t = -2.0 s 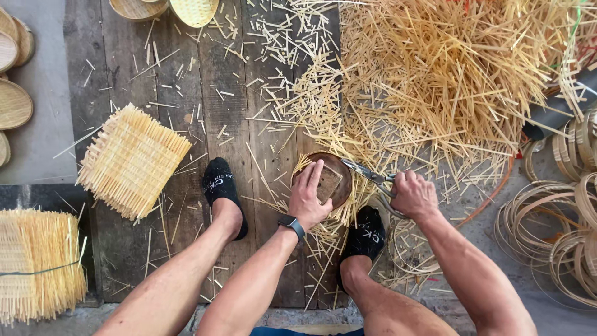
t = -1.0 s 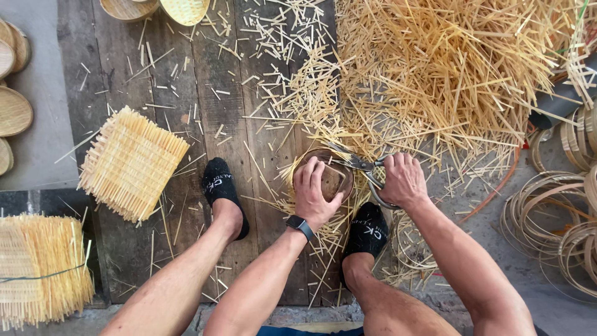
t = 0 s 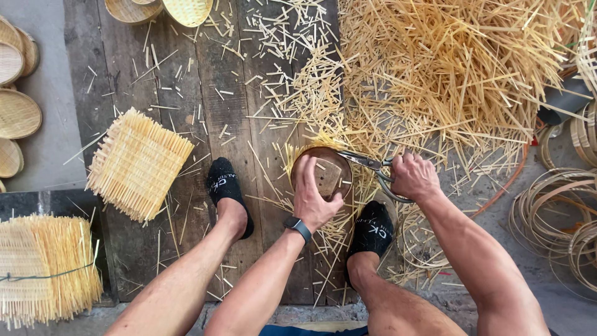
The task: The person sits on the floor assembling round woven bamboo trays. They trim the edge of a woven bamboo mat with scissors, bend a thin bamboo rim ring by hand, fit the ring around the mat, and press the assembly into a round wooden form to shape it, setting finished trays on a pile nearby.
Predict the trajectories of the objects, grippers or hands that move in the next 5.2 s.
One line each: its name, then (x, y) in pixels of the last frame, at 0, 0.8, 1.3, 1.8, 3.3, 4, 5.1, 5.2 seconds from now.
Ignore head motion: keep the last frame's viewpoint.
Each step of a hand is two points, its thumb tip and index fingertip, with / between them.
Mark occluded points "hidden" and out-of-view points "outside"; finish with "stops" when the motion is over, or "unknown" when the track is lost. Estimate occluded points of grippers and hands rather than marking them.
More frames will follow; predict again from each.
large metal scissors: (375, 165) (366, 163) (367, 163) (373, 165) (419, 148) stops
round wooden form with block handle: (324, 175) (326, 178) (324, 179) (323, 177) (327, 186) (328, 178) (371, 185) (369, 185)
round woven bamboo tray: (322, 175) (324, 177) (321, 178) (322, 177) (327, 185) (328, 178) (281, 108) (228, 13)
left hand: (337, 195)/(315, 157) (326, 195)/(324, 158) (330, 202)/(328, 164) (337, 197)/(334, 172) (302, 173)/(296, 173) (316, 198)/(320, 196) (250, 103)/(253, 109) (208, 68)/(227, 69)
right hand: (395, 173)/(400, 163) (386, 170)/(394, 161) (389, 172)/(394, 162) (393, 173)/(399, 163) (356, 188)/(357, 187) (351, 192)/(348, 194) (390, 185)/(381, 175) (388, 185)/(379, 171)

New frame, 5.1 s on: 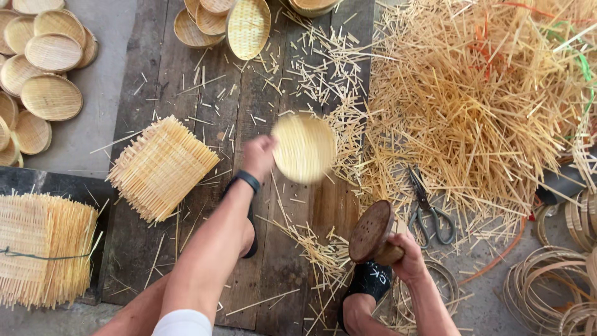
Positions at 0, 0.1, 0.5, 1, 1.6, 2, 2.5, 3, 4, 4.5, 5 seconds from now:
round wooden form with block handle: (375, 234) (373, 234) (344, 226) (329, 217) (324, 215) hidden hidden hidden hidden hidden hidden
round woven bamboo tray: (304, 147) (279, 63) hidden hidden hidden hidden hidden hidden hidden hidden hidden
woven bamboo mat: (164, 168) (164, 168) (164, 168) (164, 168) (224, 110) (327, 220) (324, 220) (314, 225) (313, 237) stops
thin bamboo rim ring: (427, 291) (427, 291) (427, 291) (427, 291) (427, 291) (427, 291) (427, 291) (425, 302) (430, 238) outside (354, 335)
left hand: (278, 138)/(279, 143) (251, 103)/(266, 106) (333, 207)/(339, 213) (211, 180)/(190, 157) (217, 157)/(219, 159) (317, 252)/(314, 226) (293, 215)/(291, 209) (273, 209)/(257, 196) (369, 210)/(374, 195) (352, 231)/(368, 226) (320, 187)/(328, 231)
right hand: (393, 237)/(386, 226) (391, 237)/(384, 222) (373, 221)/(360, 209) (353, 222)/(346, 218) (369, 212)/(362, 207) (353, 221)/(356, 214) (352, 221)/(356, 214) (445, 292)/(456, 286) (461, 232)/(482, 245) (378, 241)/(382, 227) (341, 238)/(327, 228)

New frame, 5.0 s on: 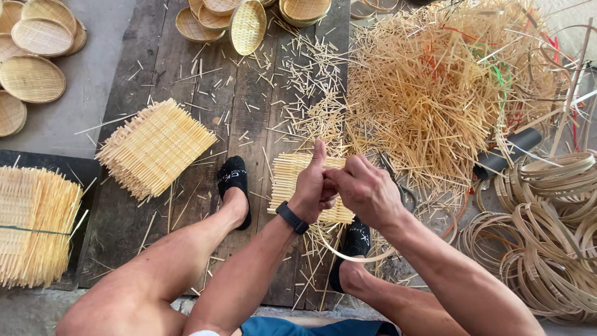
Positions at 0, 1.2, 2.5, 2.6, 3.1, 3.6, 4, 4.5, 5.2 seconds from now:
woven bamboo mat: (298, 185) (298, 185) (298, 185) (298, 185) (298, 185) (298, 185) (298, 185) (324, 171) (319, 176)
thin bamboo rim ring: (359, 224) (322, 175) (316, 185) (313, 188) (314, 191) stops
left hand: (319, 143)/(326, 179) (281, 144)/(285, 159) (287, 177)/(285, 177) (285, 184)/(282, 182) (286, 191)/(281, 187) (286, 189)/(282, 186) (288, 190)/(282, 186) (315, 170)/(312, 164) (314, 169)/(314, 171)
right hand: (338, 178)/(328, 171) (368, 166)/(350, 172) (341, 184)/(345, 183) (338, 188)/(341, 186) (339, 191)/(342, 190) (339, 192)/(343, 188) (339, 194)/(344, 190) (304, 227)/(305, 185) (322, 171)/(322, 173)

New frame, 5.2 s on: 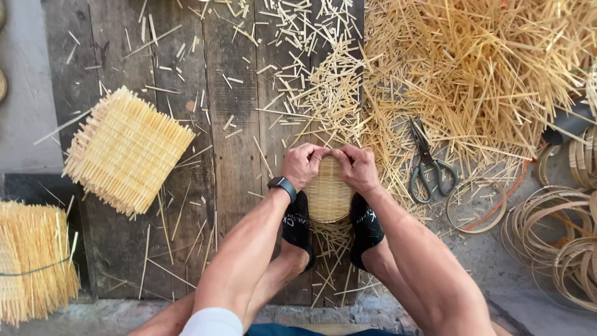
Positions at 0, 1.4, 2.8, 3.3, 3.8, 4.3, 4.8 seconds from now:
large metal scissors: (426, 159) (416, 176) (381, 183) (372, 168) (373, 167) (380, 166) (365, 161)
woven bamboo mat: (328, 189) (337, 172) (334, 173) (335, 177) (328, 176) (335, 177) (332, 173)
thin bamboo rim ring: (328, 189) (334, 171) (333, 172) (332, 176) (324, 174) (331, 176) (328, 172)
left hand: (324, 147)/(325, 147) (350, 198)/(336, 161) (339, 193)/(329, 154) (329, 197)/(335, 158) (322, 200)/(333, 163) (331, 199)/(330, 165) (338, 192)/(319, 153)
right hand: (335, 149)/(336, 150) (410, 199)/(415, 191) (376, 197)/(402, 187) (392, 184)/(401, 173) (392, 178)/(399, 174) (390, 178)/(406, 160) (380, 181)/(399, 163)

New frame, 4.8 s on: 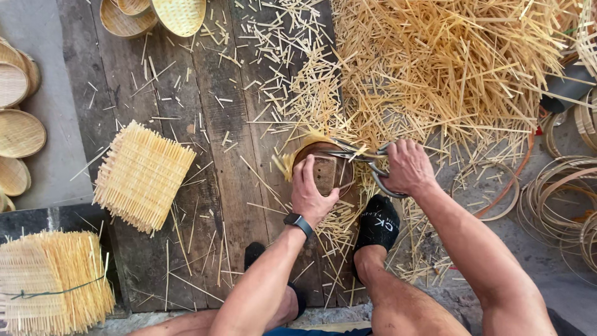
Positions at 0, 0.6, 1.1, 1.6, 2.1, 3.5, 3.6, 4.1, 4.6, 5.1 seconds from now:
large metal scissors: (364, 156) (370, 161) (369, 158) (371, 159) (363, 158) (417, 136) stops
round wooden form with block handle: (324, 171) (327, 178) (320, 174) (322, 175) (321, 173) (332, 188) (332, 189) (329, 187) (327, 181) (324, 177)
woven bamboo mat: (322, 169) (325, 176) (319, 174) (320, 175) (319, 173) (332, 187) (332, 187) (329, 186) (327, 181) (319, 169)
thin bamboo rim ring: (322, 170) (325, 177) (319, 174) (320, 175) (319, 173) (332, 187) (332, 187) (329, 186) (327, 181) (319, 169)
left hand: (335, 188)/(310, 153) (318, 200)/(330, 162) (330, 191)/(305, 155) (327, 195)/(314, 156) (334, 196)/(332, 159) (332, 158)/(327, 154) (333, 157)/(328, 154) (303, 183)/(302, 181) (307, 192)/(312, 189) (305, 182)/(302, 173)
right hand: (381, 173)/(398, 154) (386, 168)/(398, 161) (392, 168)/(396, 155) (385, 169)/(398, 156) (375, 175)/(391, 153) (357, 177)/(358, 177) (358, 175)/(360, 178) (355, 187)/(355, 186) (352, 190)/(350, 193) (361, 173)/(359, 173)

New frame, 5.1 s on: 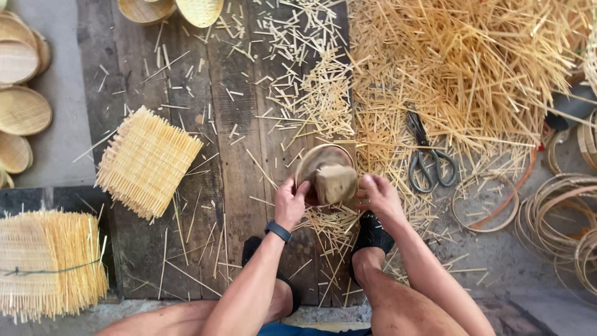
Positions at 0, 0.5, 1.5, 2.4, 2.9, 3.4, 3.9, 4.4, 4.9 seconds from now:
round wooden form with block handle: (328, 178) (338, 179) (341, 177) (321, 171) (325, 198) hidden hidden hidden hidden
woven bamboo mat: (149, 162) (149, 162) (149, 162) (144, 150) (294, 157) (323, 176) (323, 177) (317, 184) (333, 191)
woven bamboo mat: hidden hidden hidden hidden (205, 114) (243, 108) (238, 110) stops
left hand: (308, 182)/(306, 173) (316, 161)/(320, 158) (318, 164)/(324, 165) (170, 174)/(168, 170) (295, 196)/(302, 189) (267, 150)/(256, 142) (293, 179)/(290, 173) (286, 186)/(268, 172) (318, 149)/(334, 155)
right hand: (365, 177)/(362, 177) (343, 191)/(354, 169) (377, 166)/(359, 162) (357, 184)/(352, 191) (390, 163)/(365, 166) (353, 176)/(354, 168) (353, 177)/(354, 169) (439, 195)/(455, 193) (423, 222)/(410, 214)

